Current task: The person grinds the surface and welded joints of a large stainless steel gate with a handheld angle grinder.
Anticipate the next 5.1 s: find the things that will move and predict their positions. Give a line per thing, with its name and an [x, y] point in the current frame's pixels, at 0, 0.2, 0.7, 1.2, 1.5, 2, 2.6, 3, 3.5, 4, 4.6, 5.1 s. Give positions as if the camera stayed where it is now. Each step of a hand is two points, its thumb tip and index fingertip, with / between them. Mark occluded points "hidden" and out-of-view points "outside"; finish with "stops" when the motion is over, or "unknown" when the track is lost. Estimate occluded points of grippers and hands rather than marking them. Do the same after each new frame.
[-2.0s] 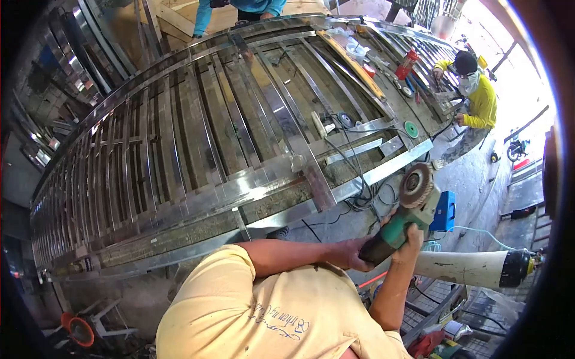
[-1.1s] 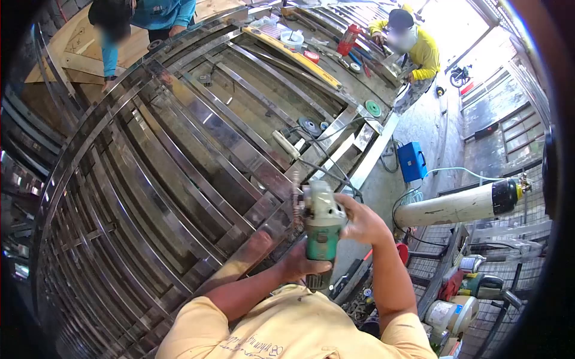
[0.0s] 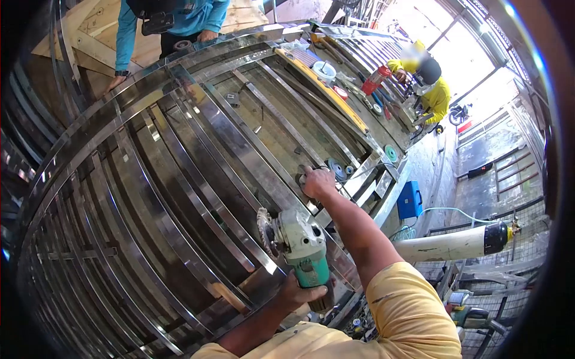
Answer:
green and silver angle grinder: [304, 251] [304, 255] [377, 281] [374, 284] [366, 279] [338, 251] [313, 234] [316, 235] [312, 232] [311, 230] stops
white power strip: [305, 183] [310, 167] [319, 190] [319, 190] [319, 190] [325, 189] [313, 185] [312, 183] [316, 179] [321, 188] [331, 182] [331, 182]
black power plug with cord: hidden hidden hidden hidden hidden hidden hidden hidden hidden hidden [332, 163] [335, 176]
left hand: [325, 290]/[327, 271] [325, 294]/[329, 273] [369, 323]/[378, 304] [367, 327]/[373, 308] [366, 323]/[372, 305] [360, 290]/[361, 273] [341, 272]/[340, 247] [345, 273]/[343, 247] [342, 269]/[342, 247] stops
right hand: [303, 184]/[308, 167] [307, 184]/[317, 169] [375, 306]/[394, 254] [367, 297]/[387, 265] [357, 302]/[385, 263] [334, 201]/[344, 187] [314, 182]/[316, 174] [314, 184]/[312, 172] [313, 186]/[320, 167] [309, 173]/[315, 170] [321, 179]/[327, 180] [328, 183]/[338, 181]

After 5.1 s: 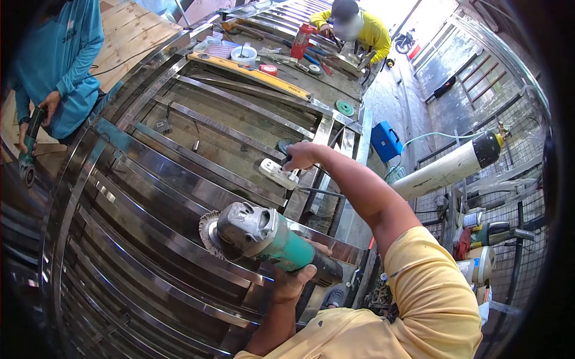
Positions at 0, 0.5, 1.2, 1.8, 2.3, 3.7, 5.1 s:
green and silver angle grinder: [268, 241] [270, 240] [268, 240] [268, 240] [284, 239] [358, 274] [335, 273]
white power strip: [279, 174] [279, 174] [298, 192] [305, 199] [315, 202] [325, 205] [325, 205]
black power plug with cord: [287, 161] [290, 160] [296, 169] [308, 197] hidden [328, 199] [328, 199]
left hand: [317, 268]/[309, 241] [317, 267]/[311, 242] [314, 266]/[308, 241] [315, 267]/[311, 244] [327, 270]/[321, 248] [377, 306]/[379, 305] [363, 306]/[367, 302]
right hand: [285, 169]/[295, 162] [288, 170]/[294, 159] [306, 182]/[305, 176] [313, 201]/[315, 194] [303, 198]/[311, 177] [359, 298]/[374, 254] [335, 296]/[346, 254]

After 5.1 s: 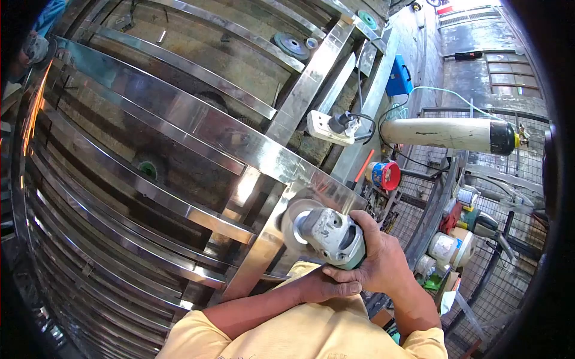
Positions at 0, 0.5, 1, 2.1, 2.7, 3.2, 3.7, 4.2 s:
green and silver angle grinder: [331, 235] [329, 235] [334, 232] [328, 229] [324, 223] [324, 221] [325, 222] [330, 227]
left hand: [357, 290]/[360, 277] [355, 287]/[359, 277] [360, 285]/[360, 280] [354, 284]/[362, 274] stops
right hand: [326, 275]/[352, 214] [324, 273]/[351, 212] [327, 271]/[354, 209] [315, 271]/[350, 206] [313, 265]/[347, 201] [313, 266]/[348, 201] [315, 265]/[350, 202] [317, 268]/[352, 206]

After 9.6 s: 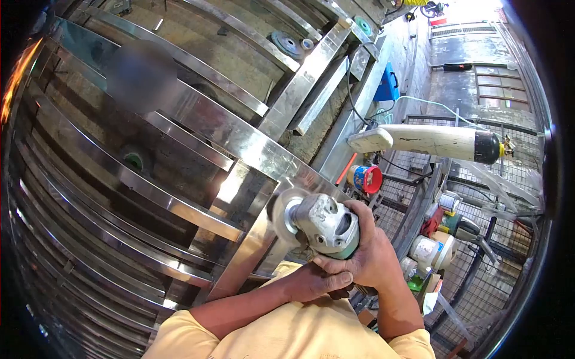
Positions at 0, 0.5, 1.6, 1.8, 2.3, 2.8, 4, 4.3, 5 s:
green and silver angle grinder: [324, 224] [336, 242] [331, 225] [332, 227] [334, 234] [354, 241] [351, 245] stops
left hand: [349, 276]/[349, 281] [354, 292]/[348, 290] [355, 274]/[348, 277] [356, 275]/[346, 279] [351, 271]/[344, 283] [350, 262]/[349, 279] [348, 264]/[342, 271] [349, 262]/[341, 271] [352, 266]/[342, 273]
right hand: [317, 261]/[349, 203] [327, 279]/[359, 223] [327, 262]/[347, 207] [328, 262]/[349, 208] [335, 265]/[351, 212] [362, 235]/[346, 208] [361, 222]/[341, 223] [359, 225]/[340, 225] [359, 229]/[343, 219]

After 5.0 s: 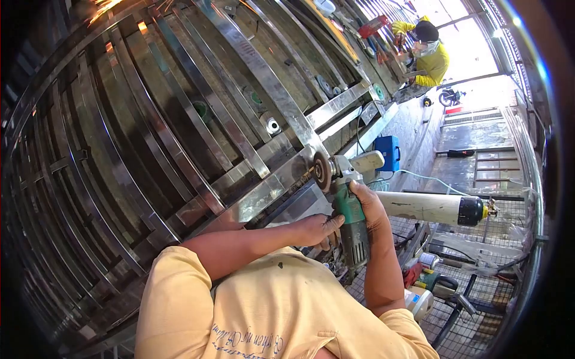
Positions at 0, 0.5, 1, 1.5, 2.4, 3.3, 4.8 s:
green and silver angle grinder: [346, 205] [353, 219] [349, 203] [344, 195] [339, 184] [330, 169] [332, 169]
left hand: [346, 216]/[333, 241] [351, 228]/[337, 250] [344, 220]/[343, 234] [343, 211]/[347, 230] [339, 203]/[348, 224] [332, 189]/[345, 207] [335, 187]/[340, 210]
right hand: [354, 181]/[342, 184] [355, 213]/[357, 192] [341, 215]/[366, 187] [336, 209]/[362, 180] [332, 200]/[357, 170] [327, 186]/[347, 151] [323, 185]/[343, 151]

